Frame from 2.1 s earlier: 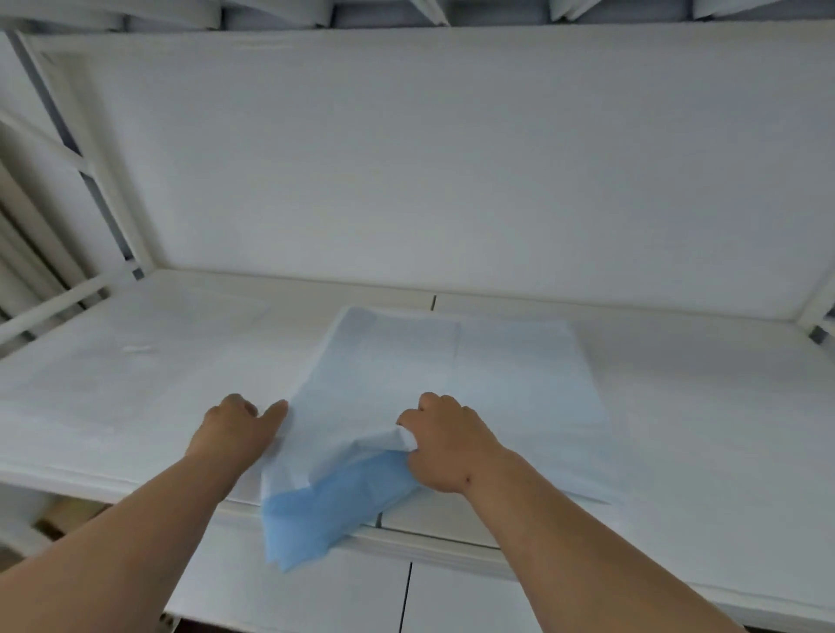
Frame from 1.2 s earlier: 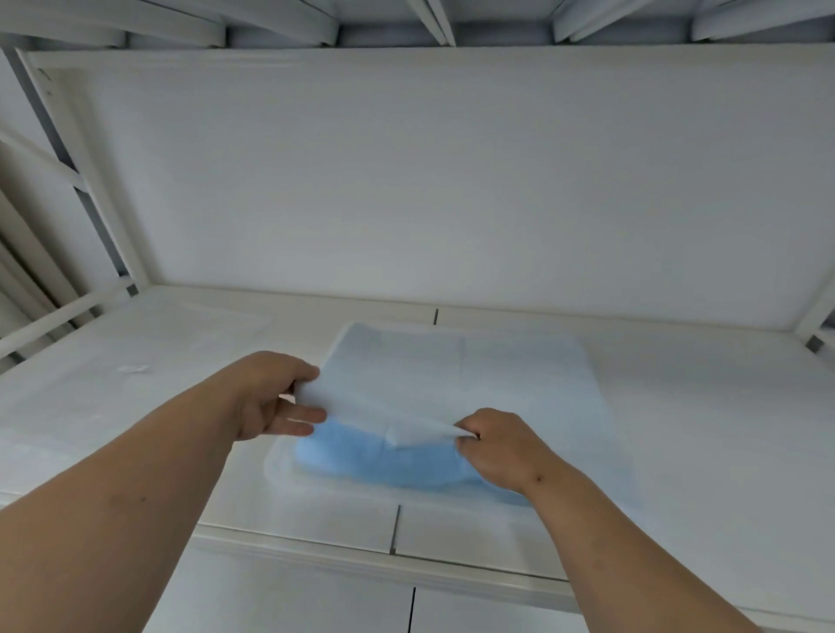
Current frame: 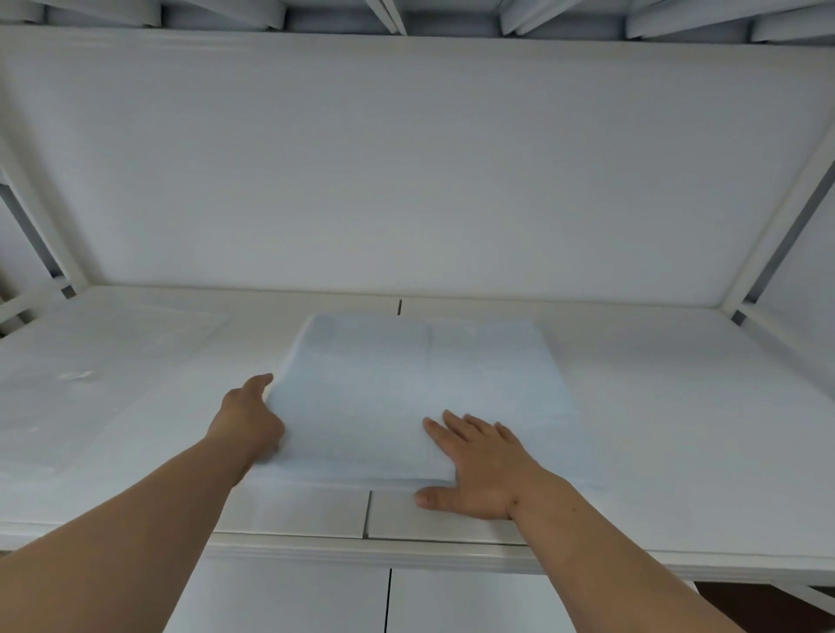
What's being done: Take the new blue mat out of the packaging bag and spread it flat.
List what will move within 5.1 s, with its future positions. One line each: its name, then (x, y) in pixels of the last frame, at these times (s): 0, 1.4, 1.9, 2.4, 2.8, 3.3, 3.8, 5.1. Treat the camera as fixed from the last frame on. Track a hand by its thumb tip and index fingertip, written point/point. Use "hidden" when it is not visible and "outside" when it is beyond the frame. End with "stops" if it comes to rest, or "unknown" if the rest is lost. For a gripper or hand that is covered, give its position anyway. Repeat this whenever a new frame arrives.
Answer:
left hand: (266, 430)/(267, 374) (408, 454)/(404, 413) (410, 440)/(383, 394) (390, 445)/(358, 393) (369, 425)/(343, 385) (356, 409)/(333, 376) (394, 408)/(363, 366) (443, 462)/(429, 405)
right hand: (418, 496)/(427, 417) (446, 447)/(462, 409) (453, 438)/(498, 397) (454, 445)/(500, 405) (454, 445)/(499, 404) (455, 432)/(496, 392) (443, 417)/(490, 379) (447, 420)/(465, 391)

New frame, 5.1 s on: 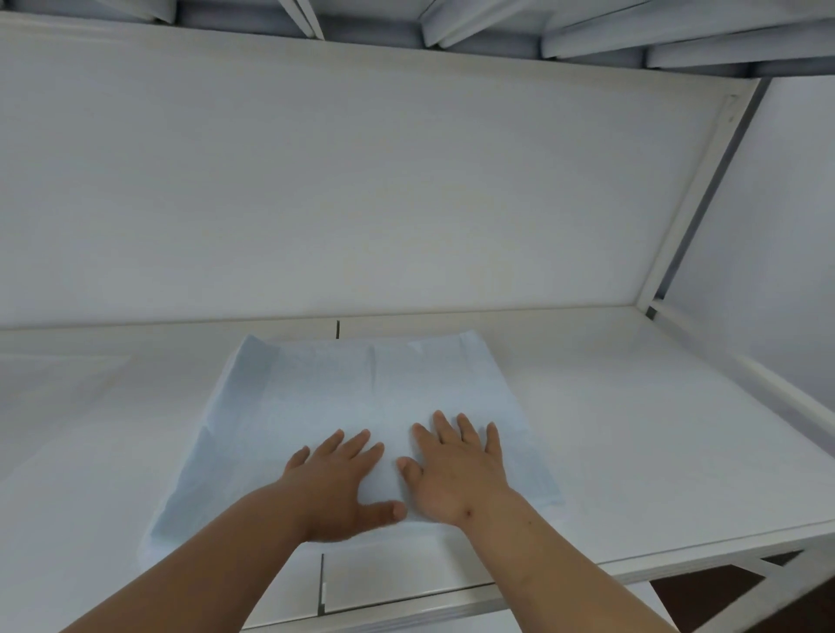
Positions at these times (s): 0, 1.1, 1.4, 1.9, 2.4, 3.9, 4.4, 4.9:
left hand: (404, 508)/(381, 439) (384, 509)/(365, 452) (333, 498)/(310, 428) (284, 447)/(268, 393) (267, 400)/(257, 373) (350, 388)/(324, 360) (349, 394)/(322, 364) (390, 475)/(368, 417)
right hand: (402, 455)/(417, 418) (403, 485)/(409, 439) (392, 470)/(397, 440) (304, 457)/(320, 416) (300, 468)/(313, 410) (404, 383)/(449, 346) (404, 385)/(445, 350) (392, 445)/(409, 389)

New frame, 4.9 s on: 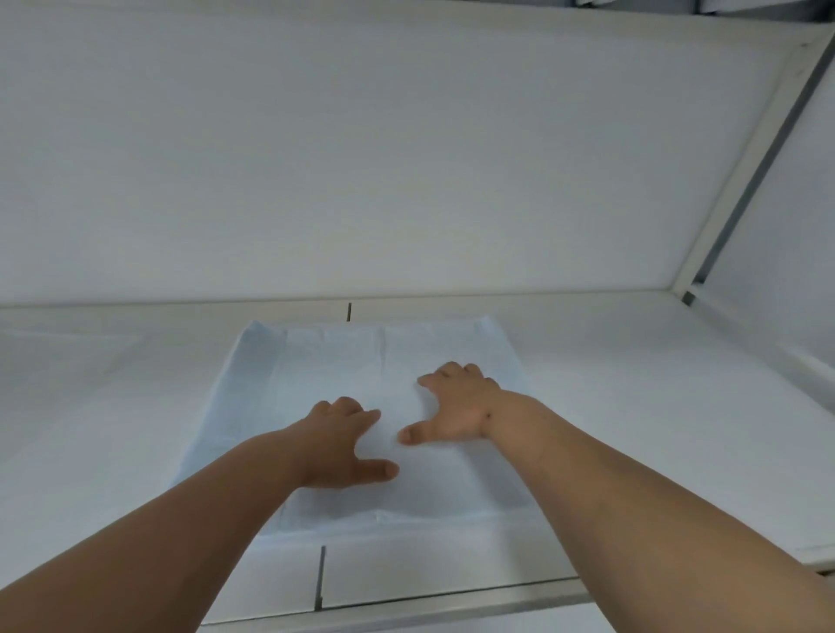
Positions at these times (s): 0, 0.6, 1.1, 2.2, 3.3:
left hand: (396, 467)/(376, 404) (394, 518)/(376, 427) (390, 511)/(377, 428) (395, 528)/(366, 438) (387, 469)/(353, 405)
right hand: (398, 435)/(419, 376) (402, 504)/(426, 412) (440, 458)/(473, 404) (393, 487)/(410, 424) (387, 460)/(401, 418)

